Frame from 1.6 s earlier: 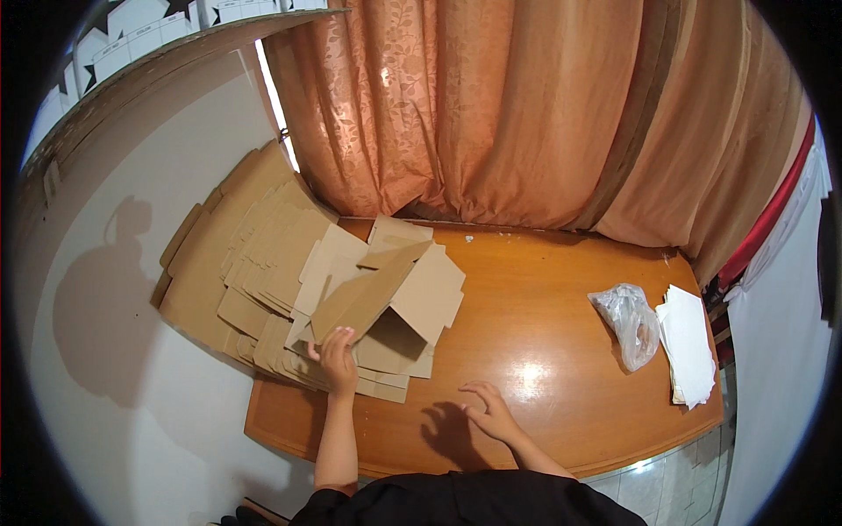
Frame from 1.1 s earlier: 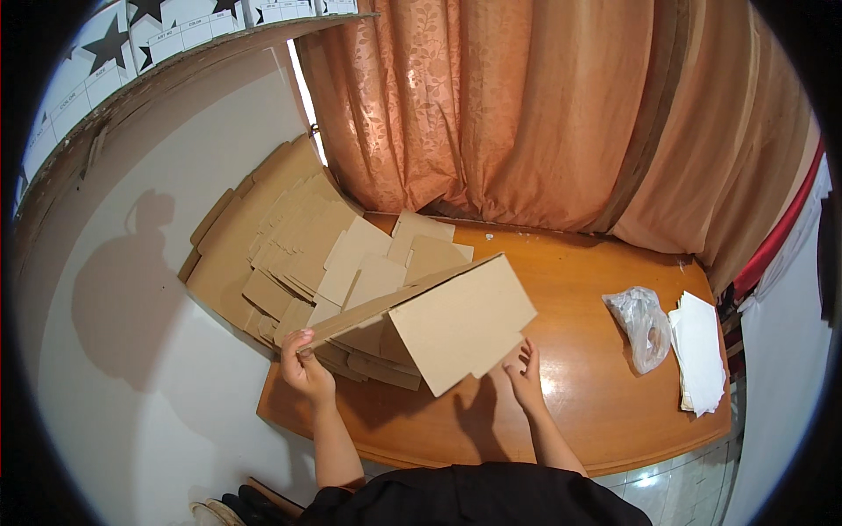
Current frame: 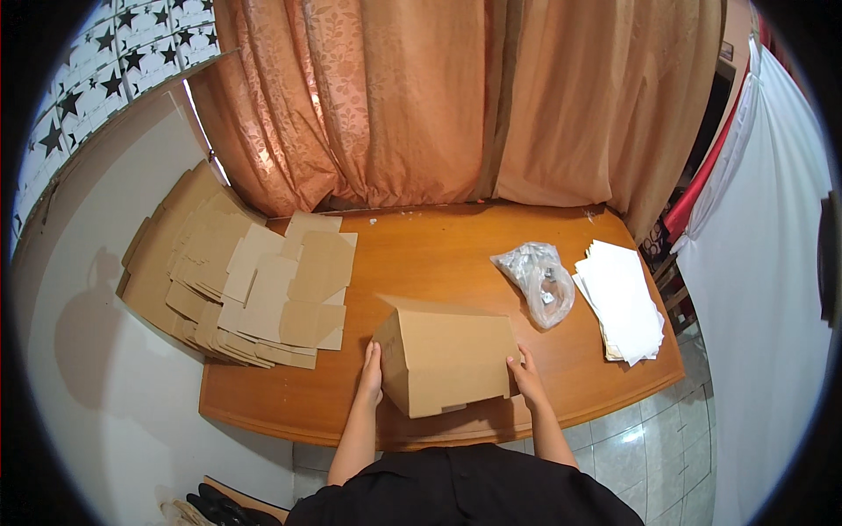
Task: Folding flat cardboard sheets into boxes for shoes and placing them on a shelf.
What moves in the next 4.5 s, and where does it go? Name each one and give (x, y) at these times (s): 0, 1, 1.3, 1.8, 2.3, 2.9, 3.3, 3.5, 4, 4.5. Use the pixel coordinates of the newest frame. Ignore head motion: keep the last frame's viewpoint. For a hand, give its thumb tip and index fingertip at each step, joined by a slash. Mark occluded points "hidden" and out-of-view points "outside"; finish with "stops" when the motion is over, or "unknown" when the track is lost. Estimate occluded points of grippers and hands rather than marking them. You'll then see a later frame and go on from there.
brown cardboard shoe box: (445, 356) (459, 366) (467, 372) (467, 370) (461, 367) (450, 325) (462, 328) (460, 327) (458, 327) (469, 344)
left hand: (375, 344)/(376, 337) (366, 345)/(389, 337) (389, 343)/(407, 343) (376, 323)/(397, 318) (389, 323)/(404, 325) (361, 321)/(373, 317) (426, 350)/(404, 325) (424, 351)/(410, 331) (396, 337)/(384, 329) (429, 368)/(402, 335)
right hand: (509, 358)/(517, 343) (526, 339)/(515, 334) (529, 331)/(507, 330) (536, 315)/(519, 315) (524, 312)/(508, 318) (521, 313)/(516, 308) (506, 347)/(520, 308) (499, 349)/(507, 315) (523, 320)/(524, 309) (534, 345)/(537, 338)

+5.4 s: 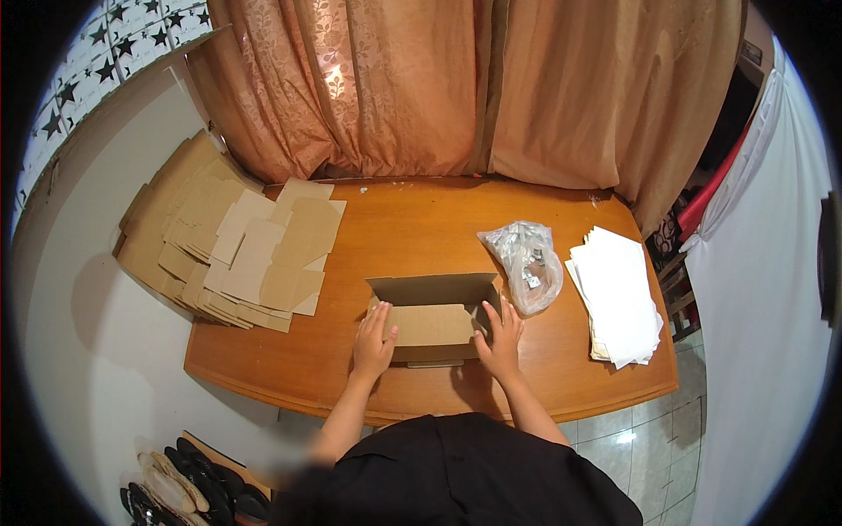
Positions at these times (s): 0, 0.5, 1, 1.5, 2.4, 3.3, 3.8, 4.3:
brown cardboard shoe box: (434, 320) (437, 314) (455, 321) (444, 338) (434, 343) (424, 344) (413, 333) (421, 340)
left hand: (396, 328)/(386, 306) (359, 296)/(356, 267) (420, 348)/(431, 289) (411, 366)/(412, 329) (404, 356)/(398, 325) (393, 349)/(396, 332) (344, 322)/(332, 305) (380, 332)/(357, 304)
right hand: (479, 336)/(491, 302) (509, 322)/(526, 297) (522, 332)/(534, 307) (510, 336)/(527, 301) (531, 340)/(520, 340) (471, 353)/(464, 336) (465, 347)/(462, 321) (462, 382)/(468, 343)

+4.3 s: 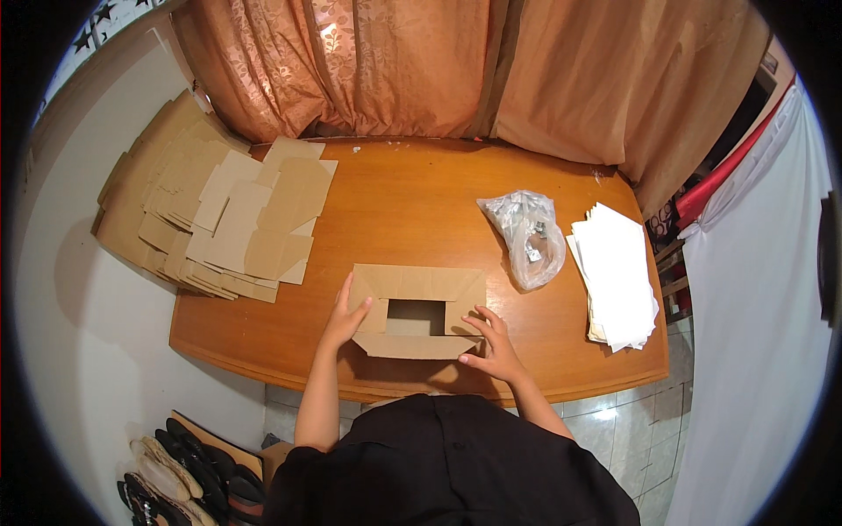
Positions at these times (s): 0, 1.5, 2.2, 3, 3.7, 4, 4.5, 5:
brown cardboard shoe box: (417, 313) (382, 283) (419, 298) (433, 303) (457, 280) stops
white tissue paper sheet: (616, 275) (616, 275) (616, 275) (616, 275) (616, 275) (616, 275) (619, 274) (590, 304)
left hand: (373, 302)/(348, 272) (442, 343)/(448, 326) (382, 346)/(371, 339) unknown
right hand: (459, 360)/(466, 317) (484, 290)/(471, 280) (453, 353)/(452, 342) (429, 367)/(433, 331) (548, 303)/(544, 294) (578, 300)/(583, 287) (583, 294)/(589, 277) (617, 363)/(626, 338)

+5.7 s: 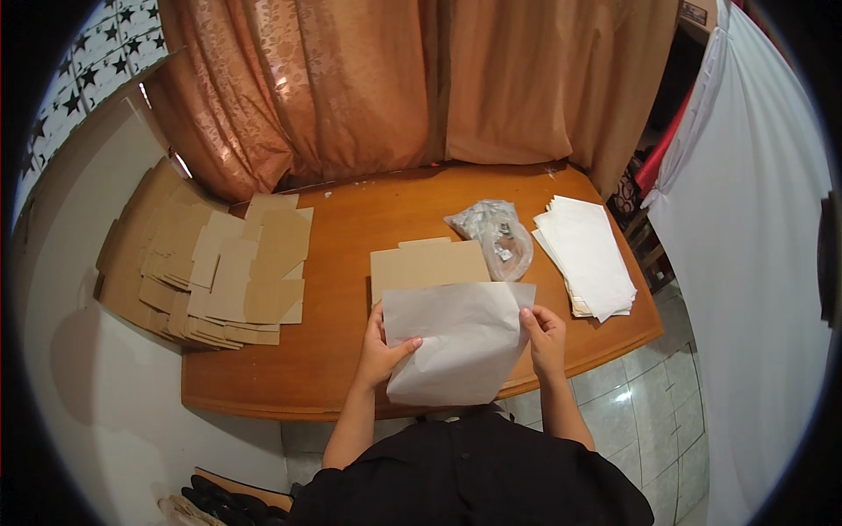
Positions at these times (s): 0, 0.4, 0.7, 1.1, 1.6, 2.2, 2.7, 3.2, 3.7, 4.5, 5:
brown cardboard shoe box: (428, 268) (428, 268) (428, 268) (428, 268) (428, 268) (428, 268) (428, 268) (428, 268) (428, 268) (431, 301) (429, 300)
white tissue paper sheet: (454, 342) (443, 334) (430, 329) (438, 310) (436, 315) (438, 321) (442, 334) (445, 332) (447, 330) (443, 328) (438, 331)
left hand: (423, 339)/(399, 297) (395, 325)/(395, 317) (388, 299)/(383, 299) (398, 286)/(389, 290) (402, 285)/(396, 263) (447, 325)/(463, 307) (450, 347)/(465, 331) (453, 341)/(453, 339) (429, 339)/(439, 322) (435, 347)/(436, 344) (415, 334)/(417, 328)
right hand: (522, 311)/(521, 301) (506, 285)/(500, 304) (473, 298)/(476, 294) (477, 285)/(485, 288) (486, 285)/(499, 270) (516, 325)/(523, 312) (522, 323)/(528, 312) unknown

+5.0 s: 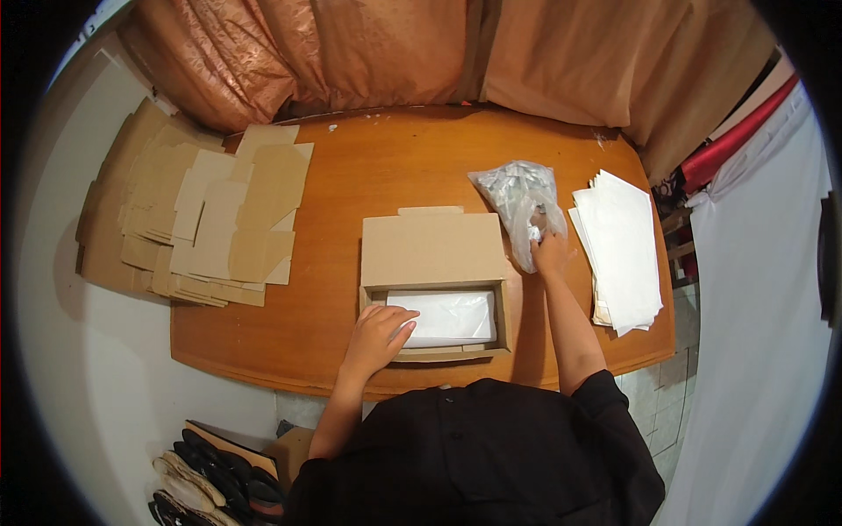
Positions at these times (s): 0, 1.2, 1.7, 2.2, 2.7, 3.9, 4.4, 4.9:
brown cardboard shoe box: (434, 285) (435, 287) (437, 320) (434, 318) (433, 313) (429, 314) (422, 314) (406, 362)
small silica gel packet: (535, 234) (434, 317) (434, 317) hidden hidden hidden hidden hidden
left hand: (412, 326)/(415, 317) (391, 364)/(390, 347) (402, 362)/(401, 343) (423, 368)/(424, 355) (415, 364)/(421, 353) (403, 348)/(402, 334) (380, 335)/(368, 313) (401, 398)/(370, 368)
right hand: (534, 240)/(543, 234) (494, 235)/(521, 220) (487, 301)/(527, 260) (469, 350)/(506, 314) (471, 345)/(485, 322) (472, 334)/(475, 316) (475, 325)/(484, 312) (450, 410)/(458, 364)

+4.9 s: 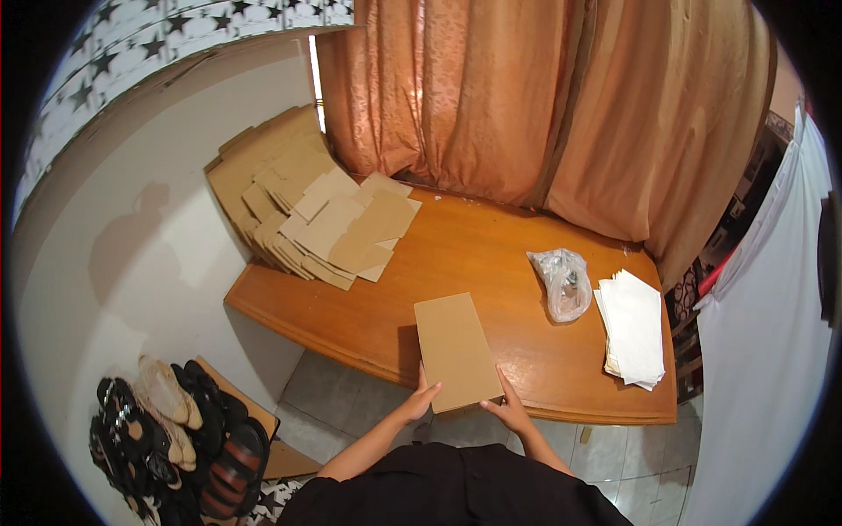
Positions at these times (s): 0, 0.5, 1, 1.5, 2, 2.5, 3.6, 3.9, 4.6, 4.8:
brown cardboard shoe box: (457, 352) (367, 445) outside hidden hidden hidden hidden hidden hidden hidden
left hand: (442, 382)/(421, 357) (373, 502)/(340, 474) unknown
right hand: (481, 400)/(496, 367) (424, 502)/(425, 445) outside unknown

